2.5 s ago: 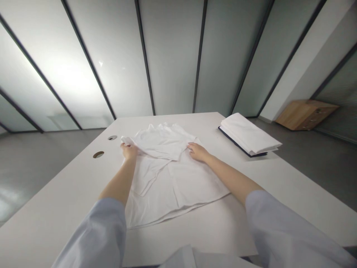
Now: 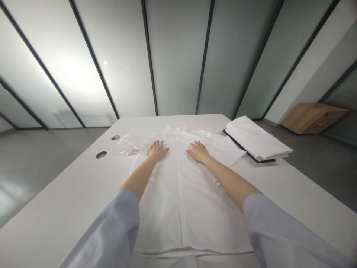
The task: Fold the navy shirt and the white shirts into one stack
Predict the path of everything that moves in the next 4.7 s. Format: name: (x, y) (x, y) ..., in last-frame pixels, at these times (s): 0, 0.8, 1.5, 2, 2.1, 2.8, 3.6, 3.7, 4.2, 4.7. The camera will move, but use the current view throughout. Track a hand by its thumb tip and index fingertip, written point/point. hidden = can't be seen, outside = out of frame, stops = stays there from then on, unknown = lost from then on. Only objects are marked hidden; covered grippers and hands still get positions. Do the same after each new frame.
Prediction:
white long-sleeved shirt: (180, 177) (179, 177) (178, 173) (178, 177) (179, 177) (179, 162) (179, 160) (178, 160) (179, 160) (177, 154)
left hand: (167, 149)/(163, 142) (160, 142)/(155, 138) (162, 144)/(160, 140) (165, 157)/(160, 149) (165, 156)/(161, 149) (164, 147)/(162, 147) (161, 159)/(161, 156) (161, 158)/(161, 156) (162, 158)/(162, 156) (164, 151)/(164, 148)
right hand: (188, 151)/(191, 146) (196, 142)/(197, 139) (197, 139)/(198, 136) (196, 160)/(199, 152) (196, 158)/(198, 151) (198, 146)/(200, 149) (196, 161)/(198, 155) (197, 160)/(198, 154) (206, 149)/(204, 152) (175, 159)/(172, 158)

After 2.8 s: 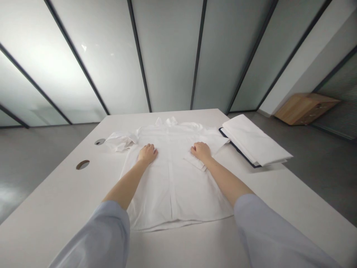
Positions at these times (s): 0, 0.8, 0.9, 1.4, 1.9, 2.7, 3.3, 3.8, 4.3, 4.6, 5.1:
white long-sleeved shirt: (172, 165) (171, 164) (171, 165) (172, 165) (168, 163) (171, 164) (171, 165) (174, 179) stops
left hand: (156, 150)/(154, 150) (152, 164)/(153, 160) (152, 164)/(153, 160) (153, 164)/(154, 160) (154, 158)/(155, 152) (148, 172)/(149, 165) (147, 164)/(145, 156) (149, 159)/(146, 155) stops
right hand: (192, 147)/(194, 150) (190, 165)/(192, 158) (191, 164)/(192, 157) (201, 152)/(198, 155) (166, 169)/(163, 168) (194, 159)/(191, 157) (189, 165)/(192, 156) (199, 157)/(199, 154) (198, 139)/(200, 141) (199, 137)/(201, 136) (190, 137)/(193, 132)

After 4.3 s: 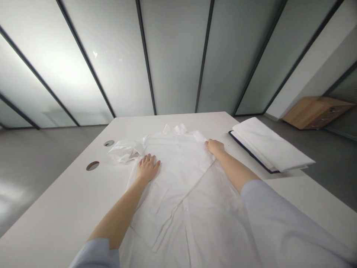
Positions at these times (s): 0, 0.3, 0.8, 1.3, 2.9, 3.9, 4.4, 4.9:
white long-sleeved shirt: (182, 186) (182, 185) (181, 184) (181, 179) stops
left hand: (158, 162)/(156, 157) (159, 162)/(156, 157) (159, 163)/(156, 158) (160, 160)/(156, 154) (187, 171)/(187, 152) (139, 155)/(144, 148) (138, 159)/(143, 150) (160, 159)/(157, 149)
right hand: (206, 142)/(209, 145) (208, 141)/(209, 139) (198, 140)/(201, 135) (197, 163)/(198, 154) (191, 147)/(186, 151) (235, 178)/(238, 178) (236, 189)/(231, 184) (212, 173)/(209, 165)

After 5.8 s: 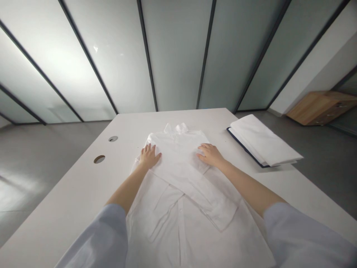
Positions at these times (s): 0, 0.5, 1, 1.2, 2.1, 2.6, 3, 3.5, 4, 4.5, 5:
white long-sleeved shirt: (181, 182) (181, 191) (183, 195) (183, 194) (181, 191) (181, 194) (181, 195) (180, 193) (181, 192) (180, 183) (180, 163)
left hand: (160, 154)/(154, 146) (160, 160)/(154, 154) (165, 149)/(162, 142) (166, 151)/(163, 144) (164, 142)/(165, 141) (164, 144)/(163, 140) (160, 145)/(155, 140) (171, 154)/(167, 146) (170, 156)/(167, 154) (176, 155)/(168, 147) (173, 151)/(168, 147)
right hand: (197, 154)/(197, 148) (197, 161)/(199, 152) (193, 145)/(192, 142) (192, 150)/(192, 145) (191, 139)/(189, 138) (191, 142)/(189, 139) (190, 143)/(193, 138) (183, 151)/(187, 144) (183, 149)/(187, 142) (184, 149)/(187, 141) (184, 157)/(189, 147)

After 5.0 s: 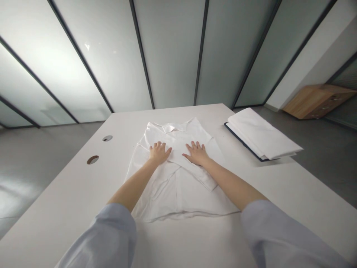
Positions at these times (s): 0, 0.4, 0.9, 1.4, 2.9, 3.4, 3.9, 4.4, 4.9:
white long-sleeved shirt: (177, 161) (175, 151) (176, 150) (175, 150) (175, 144) stops
left hand: (170, 149)/(165, 145) (166, 157)/(161, 149) (164, 160)/(159, 149) (157, 163)/(154, 166) (166, 167)/(162, 158) (174, 180)/(174, 171) (172, 170)/(172, 171) (166, 172)/(172, 163) (133, 173)/(144, 165)
right hand: (182, 154)/(186, 144) (186, 147)/(187, 139) (192, 163)/(193, 154) (194, 164)/(194, 156) (191, 164)/(191, 156) (185, 181)/(182, 167) (184, 174)/(183, 168) (199, 166)/(191, 158) (221, 161)/(211, 153)

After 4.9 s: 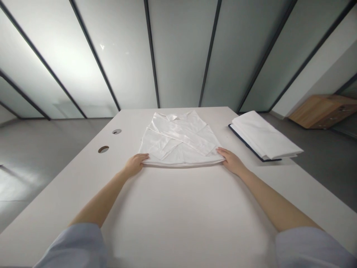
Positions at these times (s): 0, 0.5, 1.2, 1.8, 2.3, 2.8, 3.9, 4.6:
white long-sleeved shirt: (181, 139) (184, 145) (183, 151) (181, 159) (184, 161) stops
left hand: (140, 164)/(150, 158) (132, 165)/(136, 164) (151, 138)/(145, 132) (156, 154)/(151, 149) (178, 148)/(176, 138) (176, 154)/(181, 141) (180, 154)/(184, 146) (181, 154)/(184, 147)
right hand: (224, 159)/(214, 151) (240, 161)/(232, 159) (206, 136)/(210, 130) (205, 152)/(207, 147) (213, 138)/(212, 137) unknown

